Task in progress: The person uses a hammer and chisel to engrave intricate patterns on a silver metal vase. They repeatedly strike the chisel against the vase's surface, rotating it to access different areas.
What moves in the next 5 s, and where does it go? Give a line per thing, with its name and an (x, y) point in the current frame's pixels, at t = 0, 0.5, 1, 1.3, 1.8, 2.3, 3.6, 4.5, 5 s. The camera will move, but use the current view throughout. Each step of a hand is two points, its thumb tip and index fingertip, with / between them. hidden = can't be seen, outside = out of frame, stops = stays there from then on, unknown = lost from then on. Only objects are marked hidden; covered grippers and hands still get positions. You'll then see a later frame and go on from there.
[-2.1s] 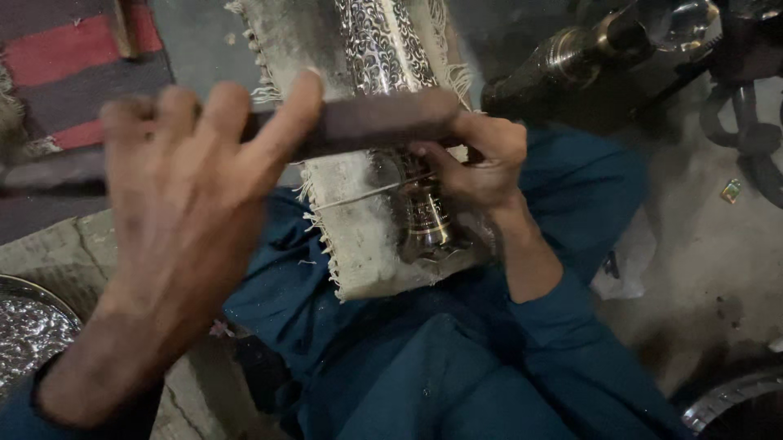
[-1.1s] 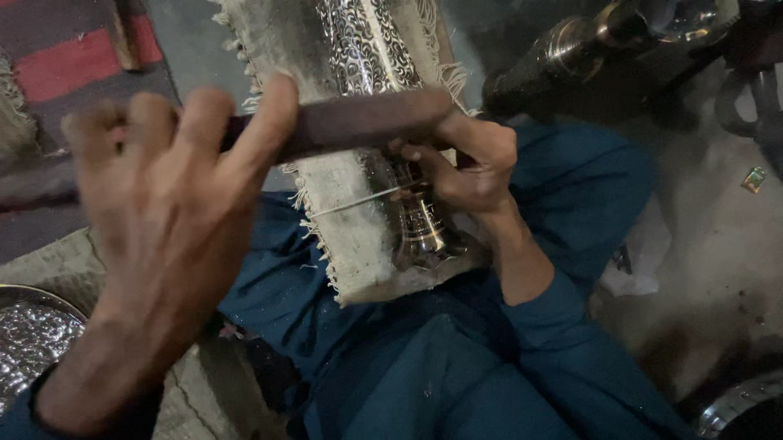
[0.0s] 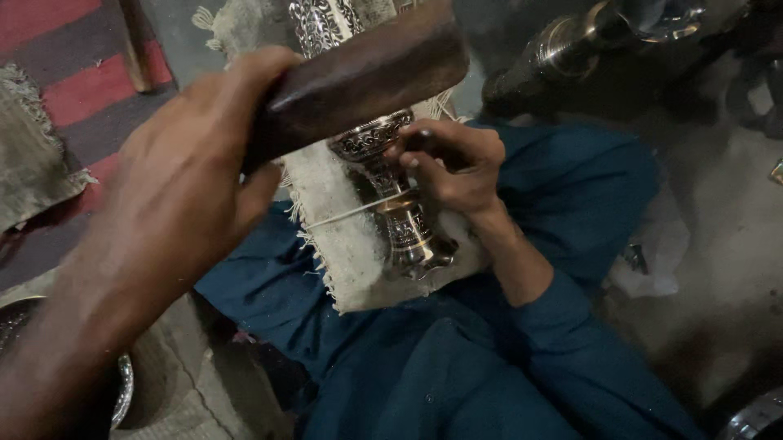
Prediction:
dark wooden mallet stick: (269, 120) (252, 99) (255, 109) (215, 110) (246, 97) (238, 212) (283, 221) (243, 182) (269, 180)
small metal chisel: (414, 144) (404, 143) (398, 148) (398, 146) (397, 142) (451, 116) (409, 143) stops
left hand: (266, 165)/(276, 73) (242, 139)/(262, 44) (244, 119)/(272, 62) (216, 90)/(269, 68) (242, 108)/(289, 46) (259, 232)/(232, 170) (304, 242)/(295, 204) (236, 179)/(254, 120) (274, 202)/(252, 135)
right hand: (406, 152)/(406, 130) (399, 153)/(399, 128) (398, 155)/(395, 139) (395, 152)/(392, 139) (393, 155)/(390, 136) (455, 114)/(456, 92) (405, 155)/(396, 129) (402, 139)/(399, 117) (399, 146)/(396, 125)

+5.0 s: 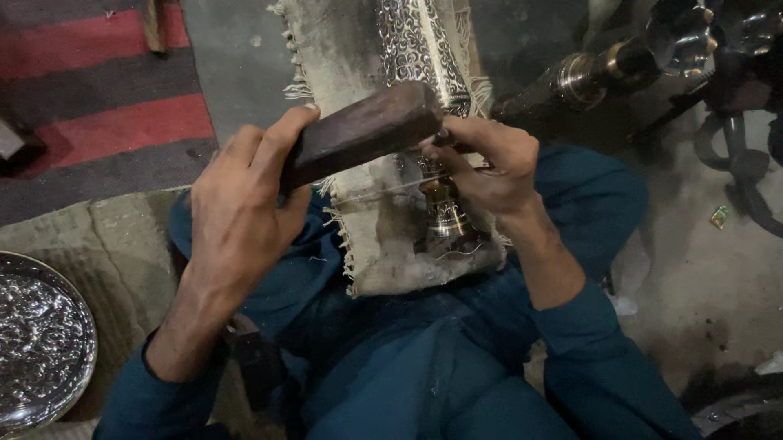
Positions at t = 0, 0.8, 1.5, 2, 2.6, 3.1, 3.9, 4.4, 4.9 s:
dark wooden mallet stick: (306, 156) (310, 147) (286, 144) (255, 160) (296, 121) (284, 104) (299, 119) (243, 110) (274, 126)
small metal chisel: (438, 139) hidden hidden (452, 131) (437, 140) (431, 138) hidden hidden hidden
left hand: (301, 181)/(306, 106) (316, 153)/(307, 95) (274, 145)/(313, 94) (317, 190)/(282, 146) (296, 153)/(309, 66) (262, 119)/(303, 54) (296, 139)/(317, 62) (259, 99)/(304, 67) (259, 131)/(280, 85)
right hand: (429, 145)/(433, 123) (431, 143)/(436, 128) (428, 142)/(435, 119) (444, 138)/(447, 116) (430, 145)/(431, 125) (422, 143)/(428, 124) (412, 154)/(419, 144) (410, 154)/(411, 142) (415, 151)/(415, 127)

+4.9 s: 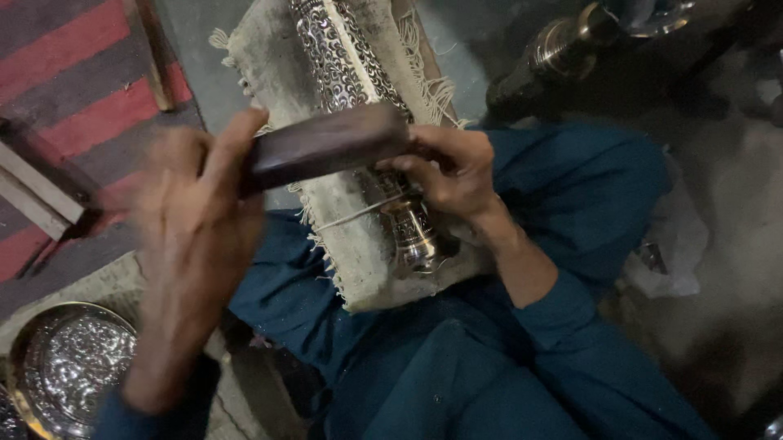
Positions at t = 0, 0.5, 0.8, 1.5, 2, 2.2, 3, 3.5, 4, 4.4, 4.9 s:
dark wooden mallet stick: (259, 163) (256, 135) (210, 136) (250, 139) (203, 139) (204, 137) (307, 219) (289, 235) (300, 235) (302, 215) (244, 201)
small metal chisel: hidden (400, 152) (398, 153) (392, 156) (412, 149) (420, 146) (450, 135) (459, 137) (413, 159) stops
engraved silver metal vase: (355, 92) (355, 92) (355, 92) (355, 92) (355, 92) (355, 92) (355, 92) (360, 96) (368, 103) stops
left hand: (249, 168)/(254, 126) (261, 180)/(245, 97) (225, 122)/(281, 86) (250, 179)/(264, 88) (207, 139)/(265, 101) (215, 133)/(272, 91) (328, 248)/(323, 199) (469, 259)/(485, 250) (318, 246)/(304, 205) (317, 243)/(288, 176) (272, 192)/(282, 134)
right hand: (398, 159)/(392, 136) (396, 163)/(392, 142) (389, 169)/(389, 151) (388, 172)/(386, 154) (384, 170)/(379, 156) (385, 173)/(381, 156) (451, 133)/(454, 104) (453, 144)/(452, 126) (409, 167)/(399, 144) (410, 167)/(403, 146) (413, 161)/(408, 145)

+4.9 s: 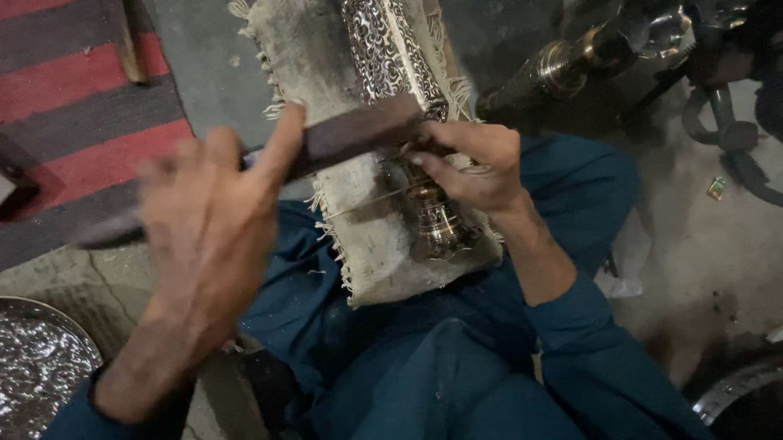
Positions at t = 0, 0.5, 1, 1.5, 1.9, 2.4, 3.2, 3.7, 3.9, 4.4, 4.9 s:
dark wooden mallet stick: (257, 169) (262, 166) (289, 153) (267, 158) (273, 148) (283, 210) (255, 238) (255, 238) (255, 238) (255, 238) (254, 247)
small metal chisel: (418, 144) hidden hidden hidden hidden hidden hidden hidden hidden hidden (412, 68)
engraved silver metal vase: (391, 79) (391, 79) (391, 79) (391, 79) (391, 79) (391, 79) (389, 129) (411, 220) (412, 223) (420, 232) (421, 256)
white string: (373, 200) (373, 200) (373, 200) (373, 200) (373, 200) (373, 200) (413, 173) (409, 141) (380, 175) stops
left hand: (275, 167)/(297, 105) (280, 168)/(298, 111) (285, 161)/(289, 97) (279, 161)/(297, 103) (285, 148)/(306, 93) (286, 236)/(281, 181) (379, 171)/(370, 177) (369, 138)/(355, 138) (332, 85)/(327, 68) (384, 83)/(385, 74) (281, 255)/(263, 229)
right hand: (416, 151)/(415, 133) (412, 154)/(413, 134) (412, 154)/(414, 137) (412, 152)/(412, 135) (410, 154)/(410, 133) (505, 186)/(493, 186) (460, 271)/(459, 271) (485, 356)/(489, 333) (486, 253)/(507, 252) (480, 89)/(481, 77) (399, 83)/(398, 57)

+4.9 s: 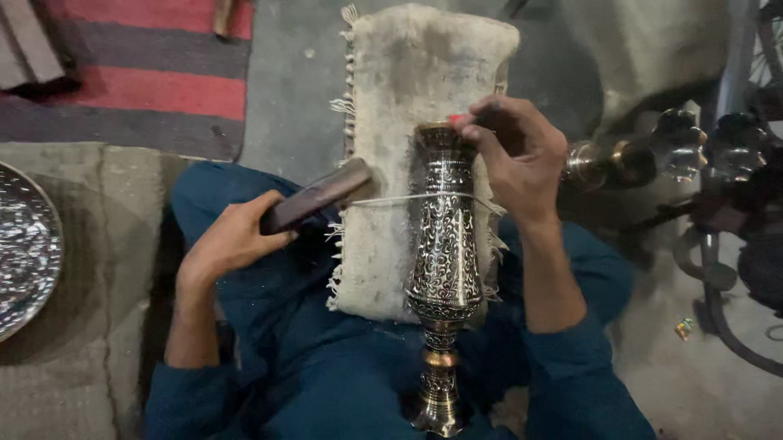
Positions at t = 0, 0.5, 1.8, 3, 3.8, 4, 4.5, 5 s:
dark wooden mallet stick: (281, 216) (317, 178) (343, 123) (338, 122) (327, 101) (403, 106) (363, 104) (374, 101)
left hand: (294, 237)/(286, 208) (338, 208)/(312, 136) (329, 110)/(359, 71) (354, 161)/(331, 110) (301, 90)/(357, 54) (332, 115)/(376, 59) (324, 103)/(367, 56) (323, 98)/(377, 54)
right hand: (471, 127)/(480, 106) (466, 124)/(475, 108) (468, 120)/(477, 110) (482, 123)/(495, 108) (466, 129)/(478, 113) (470, 132)/(483, 124) (469, 127)/(479, 113) (465, 128)/(478, 116)

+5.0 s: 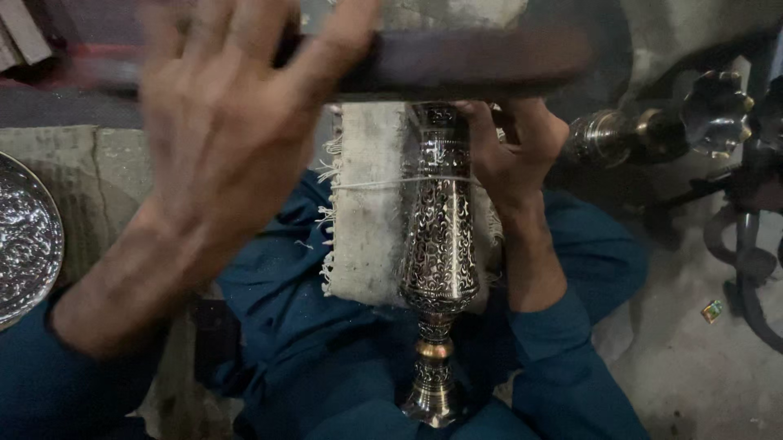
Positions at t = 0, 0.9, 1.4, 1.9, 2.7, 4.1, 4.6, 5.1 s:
dark wooden mallet stick: (318, 67) (280, 29) (335, 41) (321, 41) (335, 67) (364, 27) (305, 3) (253, 108)
small metal chisel: hidden hidden hidden hidden (485, 96) hidden hidden (536, 82)
left hand: (304, 67)/(355, 13) (300, 37)/(345, 6) (298, 50)/(337, 18) (291, 46)/(334, 3) (319, 97)/(318, 35) (305, 33)/outside (298, 33)/outside (238, 150)/(238, 98)
right hand: (467, 95)/(481, 81) (466, 96)/(476, 91) (461, 92)/(474, 88) (454, 95)/(468, 83) (466, 100)/(481, 86) (455, 98)/(455, 91) (447, 100)/(452, 91) (521, 85)/(525, 70)

